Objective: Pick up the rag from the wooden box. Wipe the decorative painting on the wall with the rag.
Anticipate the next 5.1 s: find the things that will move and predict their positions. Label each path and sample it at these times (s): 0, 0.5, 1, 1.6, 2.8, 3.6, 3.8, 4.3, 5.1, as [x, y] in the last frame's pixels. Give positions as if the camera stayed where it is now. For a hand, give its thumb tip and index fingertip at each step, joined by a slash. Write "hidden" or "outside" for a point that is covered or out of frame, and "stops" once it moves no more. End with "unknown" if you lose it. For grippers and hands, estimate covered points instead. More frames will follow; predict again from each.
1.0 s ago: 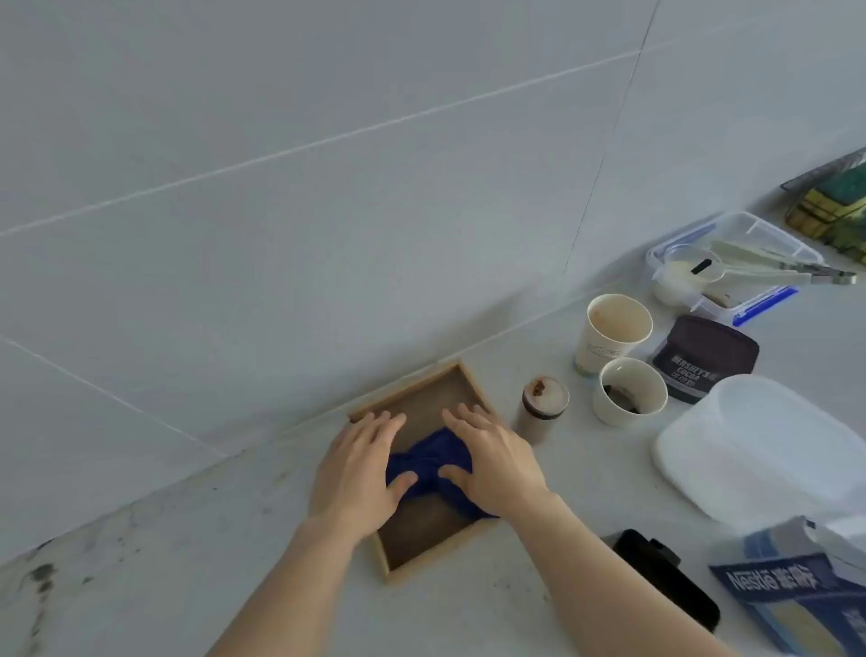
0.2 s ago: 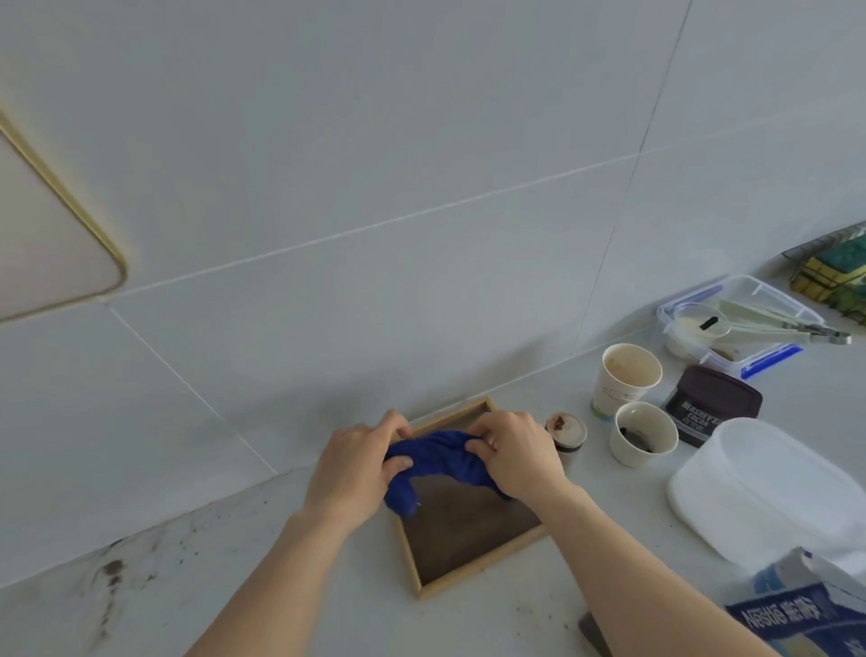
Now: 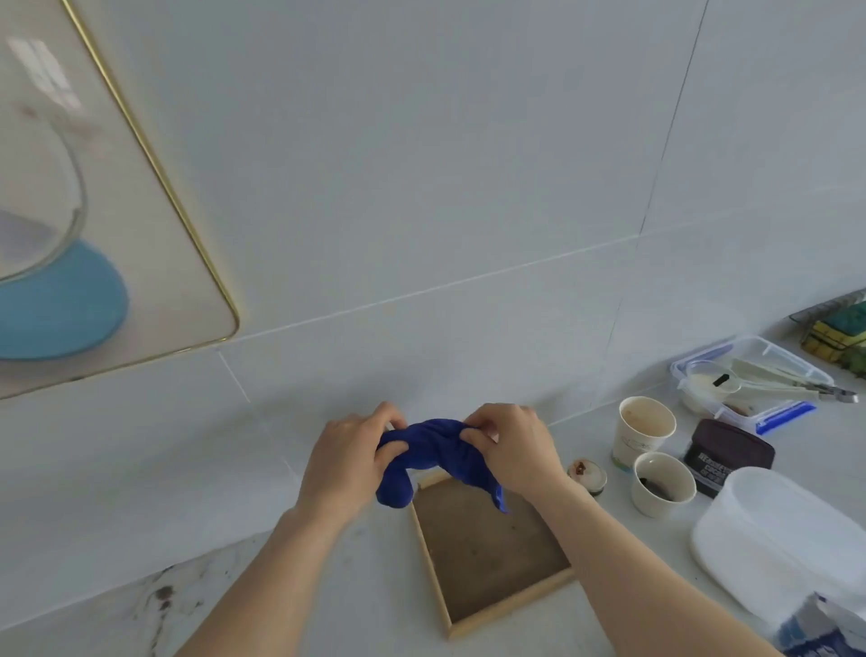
dark blue rag: [436, 447] [212, 363] [23, 341] outside [126, 274] outside outside outside [120, 214]
left hand: [397, 439]/[398, 433] [173, 349]/[171, 322] [71, 279]/[71, 261] outside outside outside outside outside outside
right hand: [469, 428]/[462, 432] [283, 317]/[260, 336] outside/[3, 222] [24, 81]/outside [171, 253]/[84, 244] outside outside outside [121, 170]/[74, 150]

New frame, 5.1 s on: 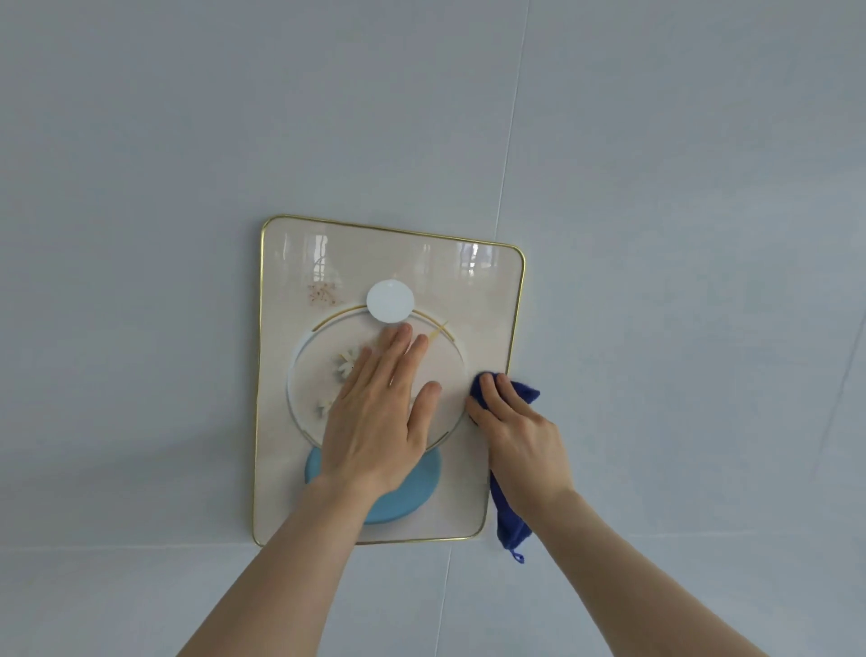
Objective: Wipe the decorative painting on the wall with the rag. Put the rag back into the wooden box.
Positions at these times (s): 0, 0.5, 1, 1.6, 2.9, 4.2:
dark blue rag: [503, 454] [469, 407] [343, 339] [320, 347] [385, 468] outside
left hand: [430, 381]/[420, 335] [328, 341]/[307, 292] [281, 333]/[257, 279] [278, 337]/[259, 286] [281, 337]/[257, 286] [567, 612]/[570, 608]
right hand: [503, 424]/[476, 405] [468, 330]/[462, 304] [341, 284]/[340, 247] [296, 295]/[300, 262] [380, 427]/[357, 410] [654, 595]/[647, 594]

